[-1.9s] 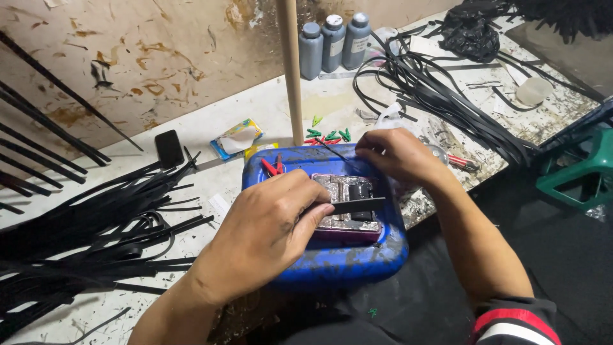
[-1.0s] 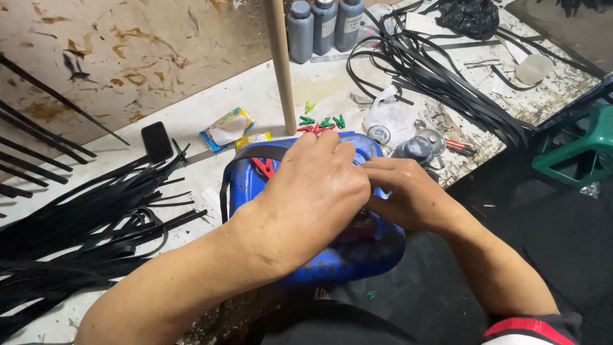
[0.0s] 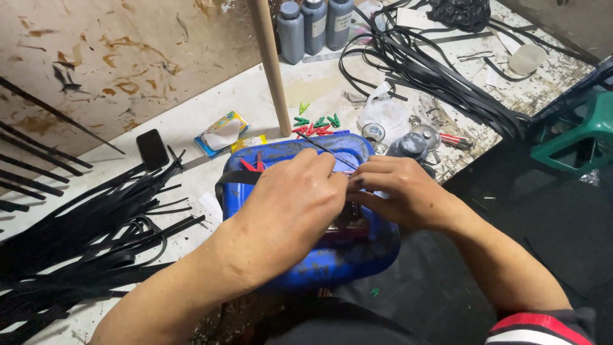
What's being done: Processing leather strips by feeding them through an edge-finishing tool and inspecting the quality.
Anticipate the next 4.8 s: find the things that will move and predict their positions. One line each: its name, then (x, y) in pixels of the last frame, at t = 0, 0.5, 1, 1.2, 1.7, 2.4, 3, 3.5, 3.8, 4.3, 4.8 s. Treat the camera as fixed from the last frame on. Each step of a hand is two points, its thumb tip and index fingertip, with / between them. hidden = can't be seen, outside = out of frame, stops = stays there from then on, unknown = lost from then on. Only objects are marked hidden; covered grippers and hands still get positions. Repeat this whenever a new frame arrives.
black leather strip: (241, 176) (325, 201) (242, 198) (244, 198) (248, 198) (249, 207) (249, 211) (251, 211) (360, 202) stops
left hand: (312, 197)/(325, 200) (312, 203)/(311, 201) (329, 202)/(329, 199) (335, 201)/(335, 200) (332, 204)/(331, 208) (335, 205)/(337, 208) stops
right hand: (349, 195)/(350, 194) (342, 197)/(347, 196) (359, 196)/(365, 200) (353, 199)/(360, 200) (358, 196)/(369, 200) (364, 197)/(374, 202) (381, 199)/(386, 204) (377, 199)/(379, 203) (394, 199)/(400, 203) (392, 202)/(392, 204) (374, 203)/(378, 202)

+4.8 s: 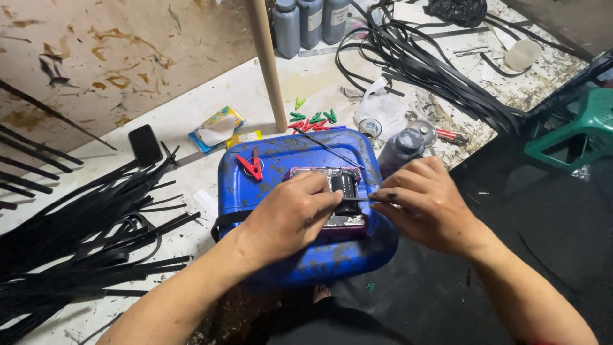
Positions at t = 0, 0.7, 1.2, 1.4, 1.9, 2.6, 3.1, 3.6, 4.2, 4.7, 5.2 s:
right hand: (373, 201)/(376, 200) (383, 202)/(390, 203) (390, 204)/(393, 203) (356, 200)/(362, 204) (360, 202)/(368, 205) (376, 207)/(382, 204) (361, 205)/(366, 203) (357, 201)/(365, 204) (375, 200)/(383, 202) (395, 205)/(405, 204) (390, 205)/(398, 203)

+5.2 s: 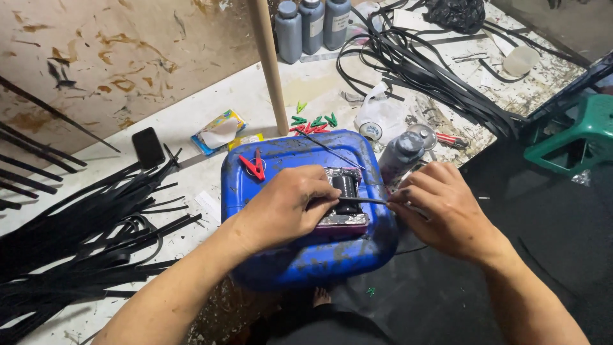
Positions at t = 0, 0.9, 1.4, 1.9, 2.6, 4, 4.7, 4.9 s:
black leather strip: (366, 200) (358, 195) (349, 191) (326, 190) (365, 191) (423, 197) (444, 198) (446, 196)
left hand: (333, 200)/(334, 204) (333, 199)/(334, 201) (327, 198)/(329, 195) (296, 190)/(302, 192) (328, 196)/(327, 195) (360, 192)/(369, 194) (392, 190)/(379, 195) (394, 191)/(385, 195)
right hand: (390, 205)/(398, 203) (374, 201)/(379, 199) (364, 189)/(372, 189) (345, 186)/(357, 185) (386, 192)/(395, 190) (442, 198)/(458, 207) (461, 202)/(481, 213) (462, 202)/(486, 213)

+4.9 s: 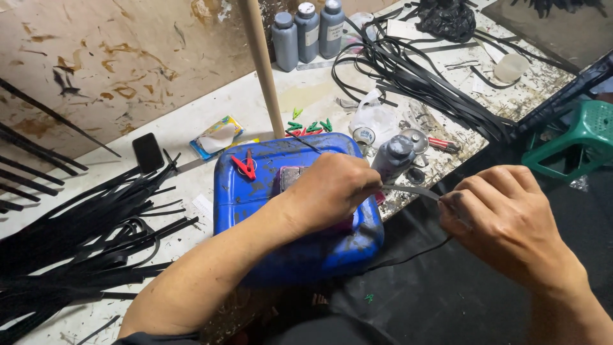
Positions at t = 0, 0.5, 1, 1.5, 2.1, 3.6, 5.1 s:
black leather strip: (423, 192) (423, 191) (423, 190) (400, 228) (299, 344) outside outside
left hand: (375, 188)/(367, 192) (371, 188)/(378, 187) (377, 189)/(382, 186) (346, 231)/(348, 222) (253, 337)/outside outside outside
right hand: (439, 197)/(461, 207) (439, 199)/(462, 213) (443, 196)/(464, 216) (428, 242)/(447, 263) outside outside outside

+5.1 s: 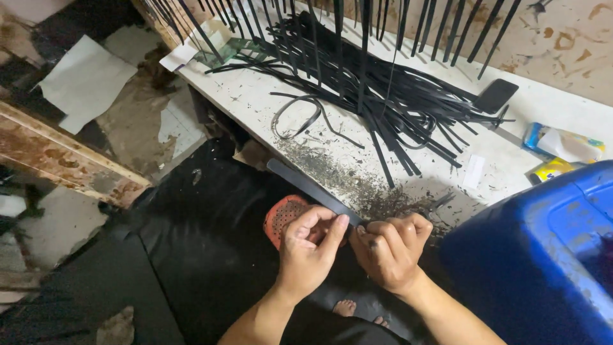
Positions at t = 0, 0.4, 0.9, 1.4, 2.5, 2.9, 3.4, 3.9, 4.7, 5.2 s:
black leather strip: (343, 211) (325, 227) (305, 246) (252, 261) (218, 292) (220, 291) (219, 287) (214, 288) (198, 288) (196, 281)
left hand: (345, 220)/(341, 230) (304, 224)/(307, 232) (295, 250)/(304, 266) (260, 269)/(265, 283) (226, 300)/(236, 301) (231, 298)/(238, 302) (215, 296)/(223, 307) (212, 294)/(227, 304) (188, 300)/(198, 313) (169, 305)/(178, 316)
right hand: (354, 222)/(371, 244) (352, 242)/(371, 250) (338, 251)/(357, 262) (300, 304)/(299, 303) (270, 280)/(270, 292) (266, 279)/(268, 292) (264, 272)/(264, 284) (249, 275)/(250, 288) (244, 257)/(245, 268) (256, 234)/(256, 240)

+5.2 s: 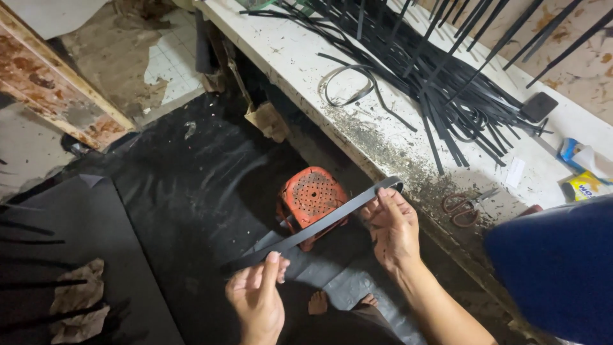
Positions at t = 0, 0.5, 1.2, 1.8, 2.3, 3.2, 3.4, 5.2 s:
black leather strip: (306, 233) (302, 213) (307, 182) (299, 165) (286, 163) (297, 138) (297, 119) outside
left hand: (274, 254)/(283, 267) (266, 240)/(276, 246) (255, 222)/(258, 233) (238, 219)/(250, 231) (251, 223)/(247, 217) (240, 213)/(233, 201) (242, 188)/(237, 174) unknown
right hand: (381, 191)/(380, 198) (371, 180)/(372, 187) (391, 131)/(391, 136) (376, 120)/(383, 120) (370, 117)/(376, 115) (372, 101)/(375, 98) (369, 85)/(375, 87) outside

